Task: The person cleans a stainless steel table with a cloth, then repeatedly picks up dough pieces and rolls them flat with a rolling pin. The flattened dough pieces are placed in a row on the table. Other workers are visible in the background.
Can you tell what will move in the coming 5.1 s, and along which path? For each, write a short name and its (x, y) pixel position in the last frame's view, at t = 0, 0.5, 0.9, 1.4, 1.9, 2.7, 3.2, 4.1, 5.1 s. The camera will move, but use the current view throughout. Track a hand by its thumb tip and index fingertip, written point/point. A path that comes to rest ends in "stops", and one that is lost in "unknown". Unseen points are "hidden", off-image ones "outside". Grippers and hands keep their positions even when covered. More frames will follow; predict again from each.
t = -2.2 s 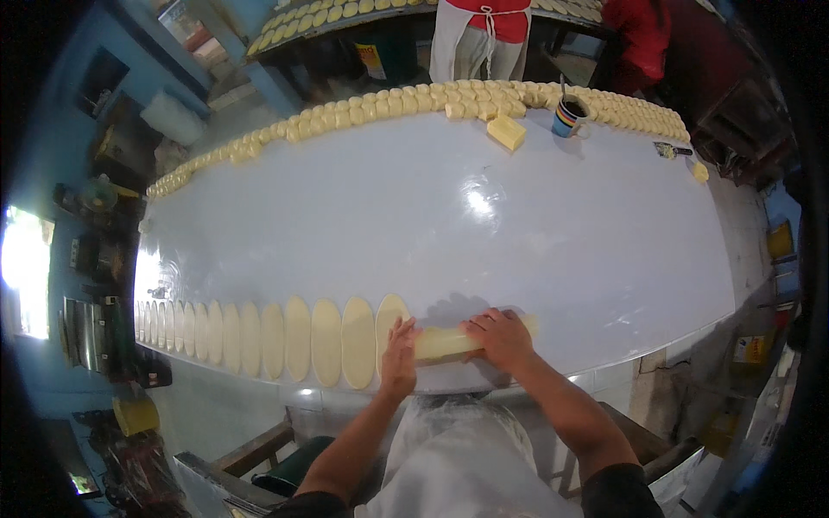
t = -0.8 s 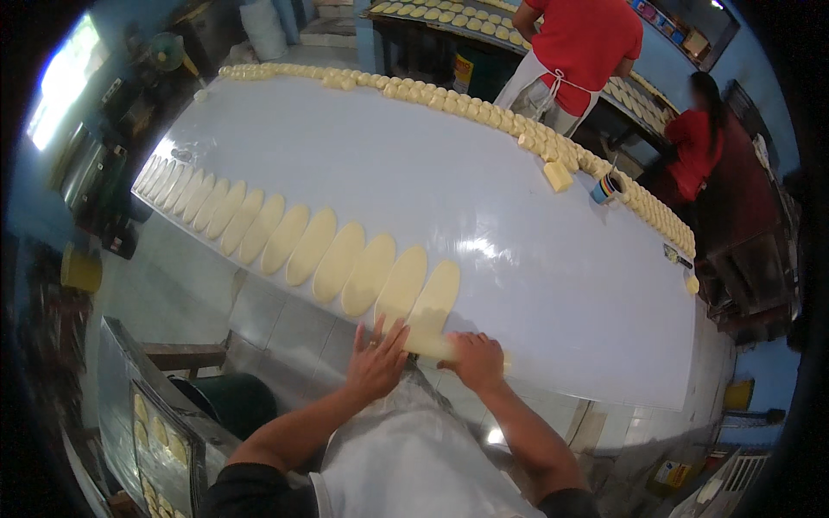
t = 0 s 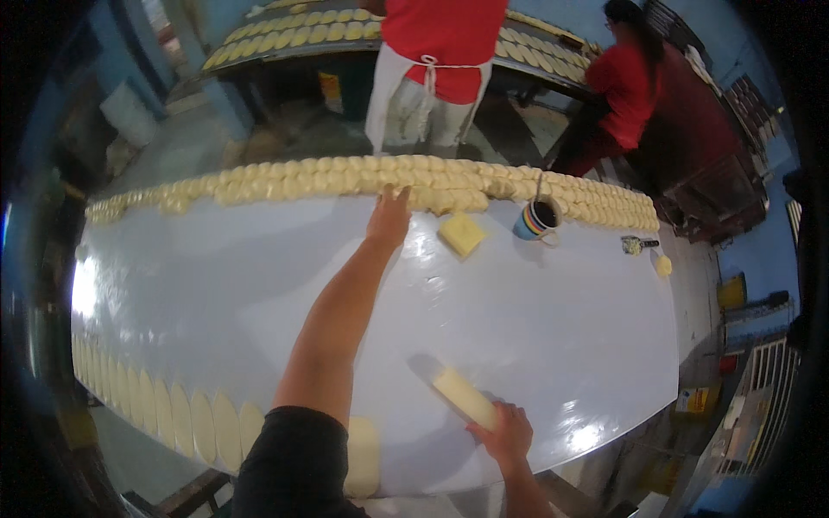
cream rolling pin: (479, 409) (481, 397) (476, 418) (427, 451) (431, 426) (426, 477) (433, 396) (506, 396) (462, 423)
pale dough piece: (396, 198) (385, 353) (391, 459) (399, 457) (402, 451) (399, 456) stops
pale dough piece: hidden hidden hidden hidden hidden hidden hidden (429, 414) (443, 453)
left hand: (407, 213)/(406, 189) (389, 348)/(375, 341) (400, 437)/(374, 418) (378, 453)/(379, 434) (380, 413)/(378, 396) (390, 498)/(379, 481) (389, 314)/(380, 292) (417, 401)/(407, 399) (412, 410)/(409, 393)
right hand: (467, 428)/(494, 406) (472, 417)/(496, 394) (472, 438)/(494, 413) (429, 468)/(428, 438) (419, 424)/(425, 390) (430, 485)/(430, 464) (431, 420)/(437, 387) (495, 411)/(515, 385) (448, 426)/(452, 391)

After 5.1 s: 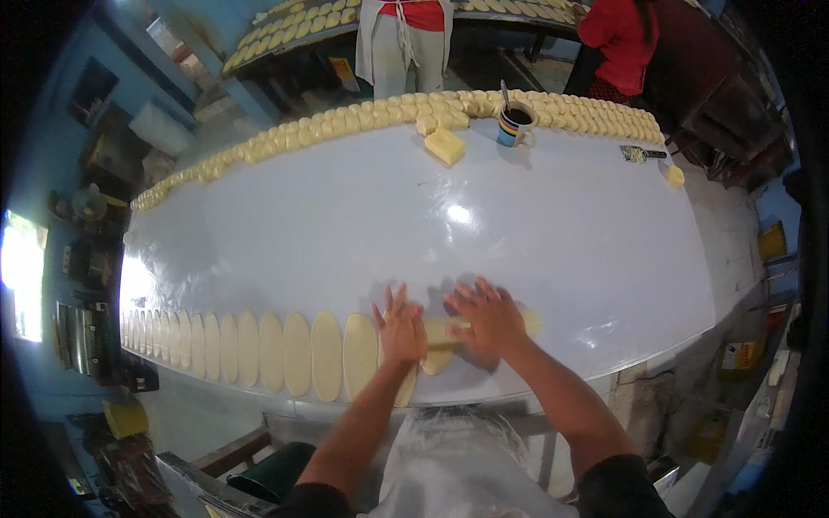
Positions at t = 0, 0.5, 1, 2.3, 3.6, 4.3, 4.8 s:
cream rolling pin: (466, 329) (465, 303) (469, 385) (568, 308) (503, 340) (505, 324) (506, 383)
pale dough piece: hidden hidden hidden (395, 150) (475, 352) (472, 341) (475, 343)
left hand: (416, 314)/(415, 301) (410, 251)/(411, 247) (429, 403)/(422, 380) (404, 152)/(391, 153) (450, 335)/(450, 325) (457, 287)/(447, 271) (465, 409)/(456, 385)
right hand: (449, 327)/(452, 292) (447, 281)/(456, 255) (460, 398)/(460, 375) (550, 312)/(573, 297) (484, 351)/(485, 313) (479, 336)/(484, 306) (500, 395)/(499, 371)

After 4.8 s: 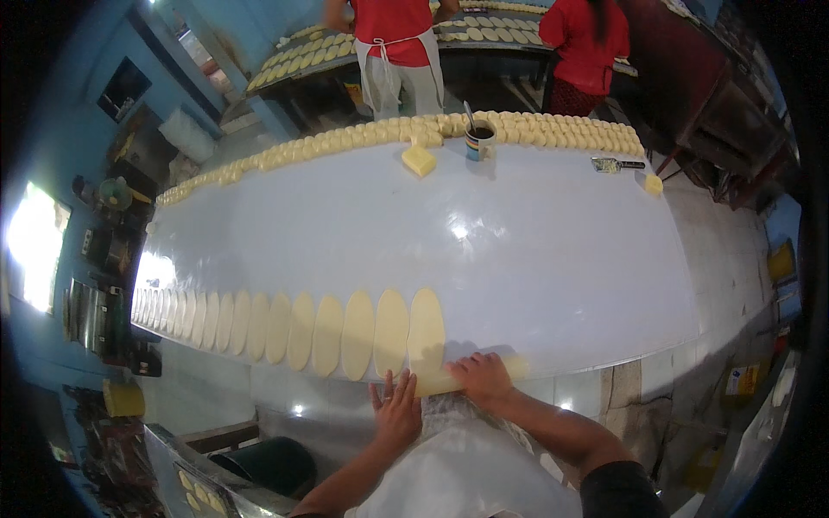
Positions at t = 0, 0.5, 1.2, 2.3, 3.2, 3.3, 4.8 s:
cream rolling pin: (460, 377) (489, 295) (547, 307) (545, 314) (489, 313) (488, 316) (546, 311)
pale dough piece: hidden (412, 143) (417, 147) (457, 337) (461, 328) stops
left hand: (418, 397)/(411, 373) (423, 200)/(394, 173) (421, 163)/(412, 143) (461, 331)/(437, 321) (443, 293)/(437, 284) (445, 303)/(440, 293) (430, 181)/(424, 171)
right hand: (455, 389)/(454, 365) (479, 315)/(495, 287) (524, 315)/(552, 298) (530, 323)/(550, 305) (471, 305)/(477, 272) (471, 314)/(476, 281) (532, 328)/(548, 302)

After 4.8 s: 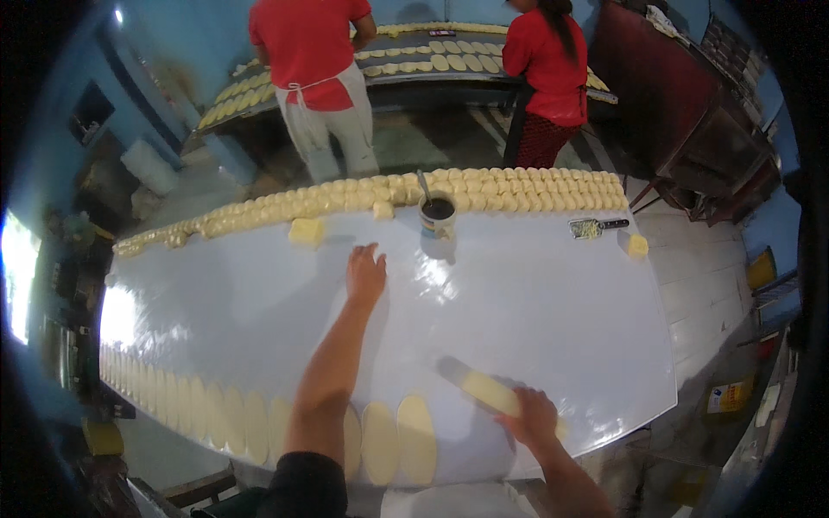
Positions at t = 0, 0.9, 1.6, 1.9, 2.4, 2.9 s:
cream rolling pin: (510, 403) (539, 412) (486, 432) (478, 401) (478, 402) (484, 464)
pale dough piece: (382, 210) (449, 438) stops
left hand: (383, 259)/(376, 246) (449, 429)/(433, 425) (428, 440)/(432, 422) (426, 384)/(420, 369) (429, 358)/(420, 340) (448, 486)/(440, 466)
right hand: (494, 422)/(514, 392) (524, 425)/(545, 400) (477, 453)/(474, 423) (457, 407)/(461, 368) (453, 401)/(464, 370) (477, 477)/(478, 452)

